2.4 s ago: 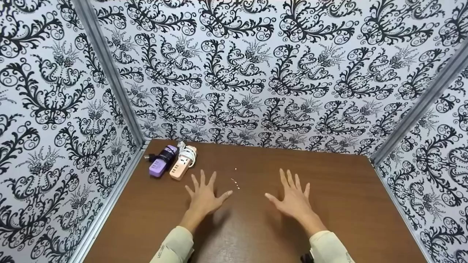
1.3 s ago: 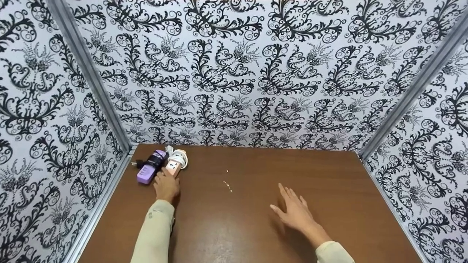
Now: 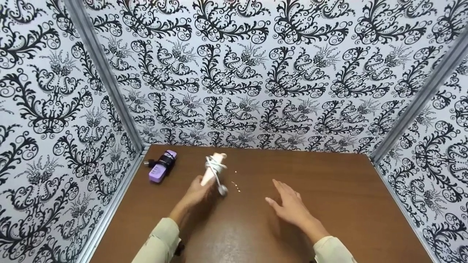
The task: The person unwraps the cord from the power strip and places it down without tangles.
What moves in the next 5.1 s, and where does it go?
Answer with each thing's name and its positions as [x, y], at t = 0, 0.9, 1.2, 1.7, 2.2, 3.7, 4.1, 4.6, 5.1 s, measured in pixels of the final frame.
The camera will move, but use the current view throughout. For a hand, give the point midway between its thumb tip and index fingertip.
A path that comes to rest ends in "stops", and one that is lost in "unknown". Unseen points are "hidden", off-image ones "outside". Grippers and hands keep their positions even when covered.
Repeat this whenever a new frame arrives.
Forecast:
peach power strip with white cord: [213, 169] [236, 179] [237, 179] [232, 177] [240, 184] [214, 180] [216, 181] [219, 181] [223, 181]
left hand: [213, 183] [235, 193] [235, 193] [232, 191] [236, 198] [217, 192] [218, 194] [220, 194] [223, 193]
right hand: [272, 191] [242, 206] [244, 212] [257, 203] [256, 191] [294, 198] [292, 199] [292, 199] [270, 191]

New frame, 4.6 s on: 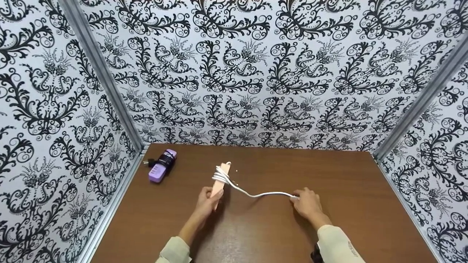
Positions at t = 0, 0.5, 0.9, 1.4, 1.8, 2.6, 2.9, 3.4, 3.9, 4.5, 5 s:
peach power strip with white cord: [219, 181] [224, 181] [229, 182] [230, 182] [233, 184] [232, 185] [226, 185] [219, 179] [219, 178] [226, 183] [231, 181]
left hand: [221, 194] [224, 193] [230, 194] [230, 195] [233, 197] [230, 199] [225, 198] [219, 193] [219, 191] [226, 196] [231, 193]
right hand: [294, 198] [272, 190] [250, 194] [246, 195] [246, 194] [258, 187] [264, 192] [272, 189] [271, 183] [263, 185] [253, 190]

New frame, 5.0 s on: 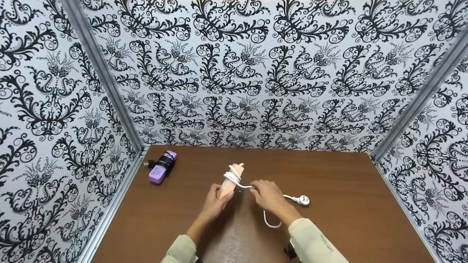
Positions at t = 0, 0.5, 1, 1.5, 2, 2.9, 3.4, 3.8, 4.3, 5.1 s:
peach power strip with white cord: [230, 181] [231, 181] [232, 185] [232, 187] [221, 182] [220, 182] [226, 180] [228, 180] [231, 181] [231, 185]
left hand: [230, 193] [231, 194] [231, 197] [231, 199] [221, 195] [220, 195] [225, 193] [227, 192] [231, 192] [230, 198]
right hand: [252, 190] [254, 187] [252, 182] [257, 177] [272, 178] [283, 190] [265, 181] [245, 183] [245, 188] [248, 180]

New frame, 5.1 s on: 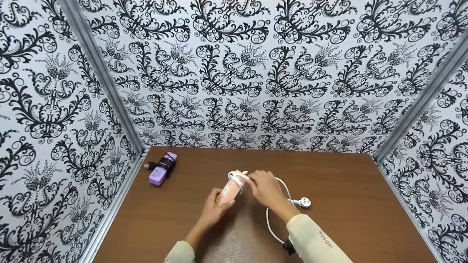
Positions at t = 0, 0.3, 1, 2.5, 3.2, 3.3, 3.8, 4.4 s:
peach power strip with white cord: [232, 188] [234, 190] [225, 187] [229, 185] [231, 189] [232, 190] [231, 191] [217, 183]
left hand: [231, 200] [232, 201] [224, 199] [229, 197] [231, 201] [232, 201] [230, 202] [217, 195]
right hand: [248, 182] [254, 179] [278, 186] [254, 191] [242, 196] [244, 194] [255, 183] [277, 187]

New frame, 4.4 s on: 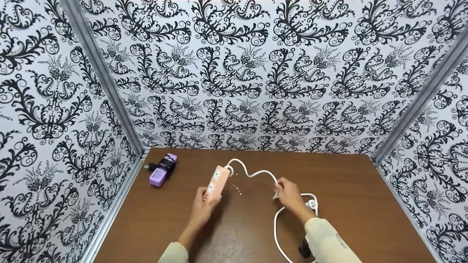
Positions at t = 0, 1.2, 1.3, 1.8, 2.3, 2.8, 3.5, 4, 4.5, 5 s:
peach power strip with white cord: [217, 184] [212, 189] [215, 189] [221, 191] [221, 191] [218, 186] [218, 186] [219, 186] [217, 185] [203, 186]
left hand: [217, 196] [208, 197] [210, 197] [213, 196] [215, 197] [276, 215] [285, 213] [242, 215] [245, 197] [229, 193]
right hand: [277, 188] [281, 190] [279, 190] [281, 189] [294, 190] [312, 201] [321, 204] [326, 203] [321, 200] [333, 200]

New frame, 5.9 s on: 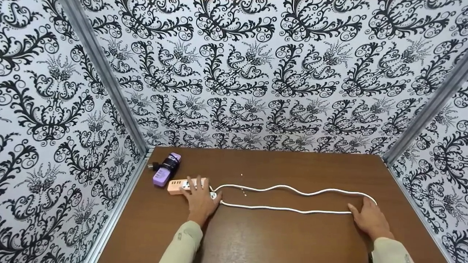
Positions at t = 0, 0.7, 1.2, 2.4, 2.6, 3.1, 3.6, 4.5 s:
peach power strip with white cord: [187, 186] [190, 183] [193, 179] stops
right hand: [360, 203] [358, 203] [356, 200] [356, 199] [355, 201] [355, 200] [350, 196] [302, 186]

